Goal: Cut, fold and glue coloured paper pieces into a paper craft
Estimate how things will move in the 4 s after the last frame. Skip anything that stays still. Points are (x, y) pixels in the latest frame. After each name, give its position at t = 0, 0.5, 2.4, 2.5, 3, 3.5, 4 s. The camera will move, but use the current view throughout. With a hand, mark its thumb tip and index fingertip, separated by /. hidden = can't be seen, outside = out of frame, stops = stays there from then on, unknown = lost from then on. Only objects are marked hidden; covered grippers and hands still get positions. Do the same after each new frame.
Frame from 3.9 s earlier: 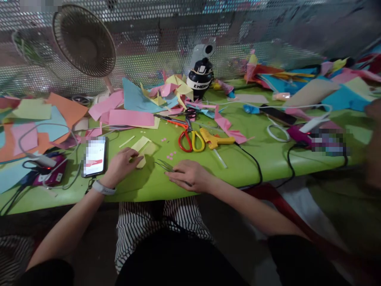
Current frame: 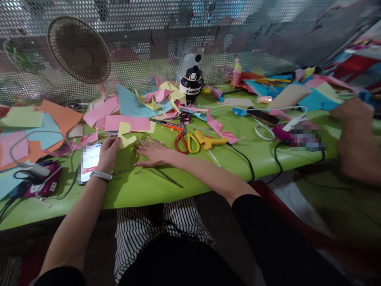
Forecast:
yellow hot glue gun: (206, 141) (206, 141) (172, 124) (173, 123) (171, 127) (173, 125) (156, 146)
notched yellow paper piece: (123, 130) (122, 128) (146, 140) stops
right hand: (135, 167)/(133, 152) (194, 148)/(183, 144) (156, 134)/(162, 130) (158, 133)/(165, 129) (158, 135)/(165, 132) (160, 133)/(167, 138) (149, 158)/(157, 154)

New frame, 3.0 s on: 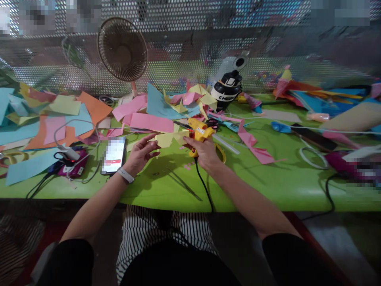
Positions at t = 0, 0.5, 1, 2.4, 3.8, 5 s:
metal tweezers: (188, 188) (188, 188) (188, 188) (188, 188) (188, 188) (182, 182)
yellow hot glue gun: (201, 131) (205, 130) (182, 149) (181, 148) (203, 151) (233, 147)
notched yellow paper piece: (169, 139) (169, 142) (168, 140) (167, 140) (164, 136) (154, 129)
left hand: (156, 145)/(155, 136) (155, 143)/(153, 136) (155, 142)/(153, 135) (156, 143)/(154, 136) (152, 139)/(149, 133) (141, 134)/(137, 127)
right hand: (184, 138)/(191, 135) (188, 136)/(193, 142) (172, 160)/(180, 157) (171, 158)/(179, 158) (202, 159)/(201, 152) (194, 197)/(201, 197)

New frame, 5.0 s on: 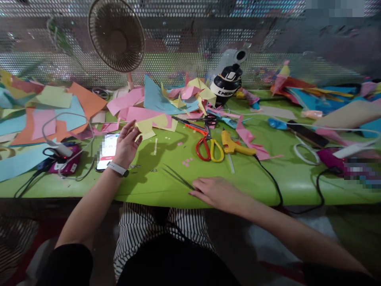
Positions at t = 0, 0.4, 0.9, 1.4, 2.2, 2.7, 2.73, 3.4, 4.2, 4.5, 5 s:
metal tweezers: (180, 180) (187, 159) (194, 158) (219, 163) (215, 169) (211, 171) (211, 171) (194, 139) (185, 141) stops
notched yellow paper piece: (151, 124) (152, 127) (153, 126) (156, 127) (157, 127) (157, 127) (156, 127) (164, 131) (165, 137) (166, 136) (168, 132)
left hand: (138, 130)/(134, 122) (140, 131)/(135, 123) (140, 130)/(136, 122) (143, 130)/(140, 123) (144, 130)/(140, 123) (144, 130)/(140, 123) (144, 130)/(140, 123) (151, 137)/(147, 129) (156, 142)/(153, 134) stops
right hand: (191, 193)/(198, 193) (197, 154)/(197, 156) (187, 156)/(189, 160) (207, 163)/(204, 161) (203, 169)/(198, 164) (202, 171)/(195, 165) (202, 171)/(195, 164) (182, 138)/(178, 132) (175, 141)/(172, 134) (178, 140)/(176, 133) (179, 136)/(178, 133)

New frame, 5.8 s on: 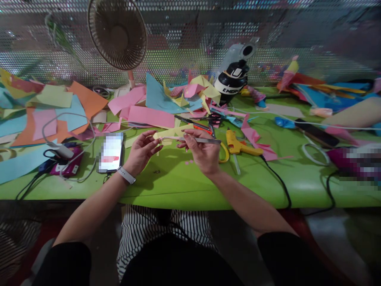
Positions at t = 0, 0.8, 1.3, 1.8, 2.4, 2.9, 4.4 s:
metal tweezers: (192, 140) (195, 140) (194, 139) (194, 139) (195, 140) (195, 138) (182, 170)
notched yellow paper piece: (173, 133) (170, 136) (170, 138) (170, 140) (170, 139) (169, 138) (167, 140)
left hand: (158, 142)/(154, 134) (159, 142)/(157, 135) (160, 143)/(158, 135) (161, 144)/(158, 135) (161, 144)/(158, 135) (161, 144)/(157, 136) (151, 133)/(146, 131)
right hand: (184, 138)/(182, 133) (186, 136)/(185, 132) (186, 136)/(184, 134) (186, 136)/(185, 133) (186, 137)/(185, 134) (187, 135)/(186, 133) (183, 172)/(173, 171)

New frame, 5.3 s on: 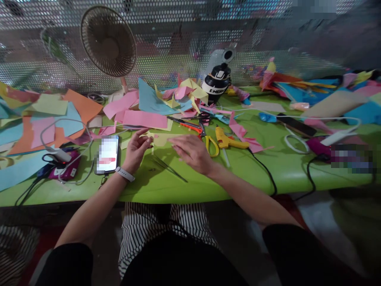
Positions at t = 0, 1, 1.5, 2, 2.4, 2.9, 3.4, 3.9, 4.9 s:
yellow hot glue gun: (227, 141) (227, 141) (227, 141) (227, 141) (227, 141) (225, 138) (234, 134) (228, 127) (209, 135)
notched yellow paper piece: (164, 140) (157, 140) (163, 133) (162, 129) (162, 131) (165, 133) (163, 134) (164, 133) (203, 112)
left hand: (153, 140)/(149, 130) (159, 145)/(154, 144) (152, 138)/(149, 138) (151, 137)/(147, 137) (151, 137)/(146, 137) (152, 138)/(146, 138) (152, 138)/(148, 139) (152, 137)/(148, 139) (189, 108)/(182, 112)
right hand: (173, 148)/(164, 143) (161, 138)/(160, 139) (208, 136)/(206, 137) (208, 148)/(209, 150) (208, 149)/(207, 151) (231, 146)/(225, 136) (227, 141)/(230, 139) (224, 136)/(227, 132) (206, 140)/(204, 130)

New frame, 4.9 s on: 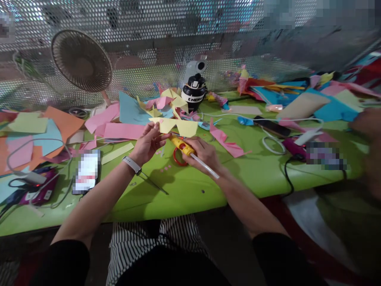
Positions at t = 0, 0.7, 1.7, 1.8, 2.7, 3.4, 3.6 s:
yellow hot glue gun: (184, 149) (275, 111) (249, 113) (243, 114) (165, 142) (154, 156) (155, 158)
notched yellow paper piece: (176, 126) (149, 108) (196, 83) (190, 91) (135, 139) (141, 144) (144, 143)
left hand: (162, 123)/(157, 127) (144, 110)/(143, 107) (177, 91)/(179, 90) (174, 91)/(173, 93) (128, 144)/(124, 144) (136, 148)/(134, 148) (137, 149)/(134, 148)
right hand: (183, 152)/(181, 142) (268, 118)/(261, 118) (243, 117)/(238, 118) (232, 119)/(229, 120) (162, 151)/(167, 150) (156, 165)/(163, 164) (155, 167)/(164, 164)

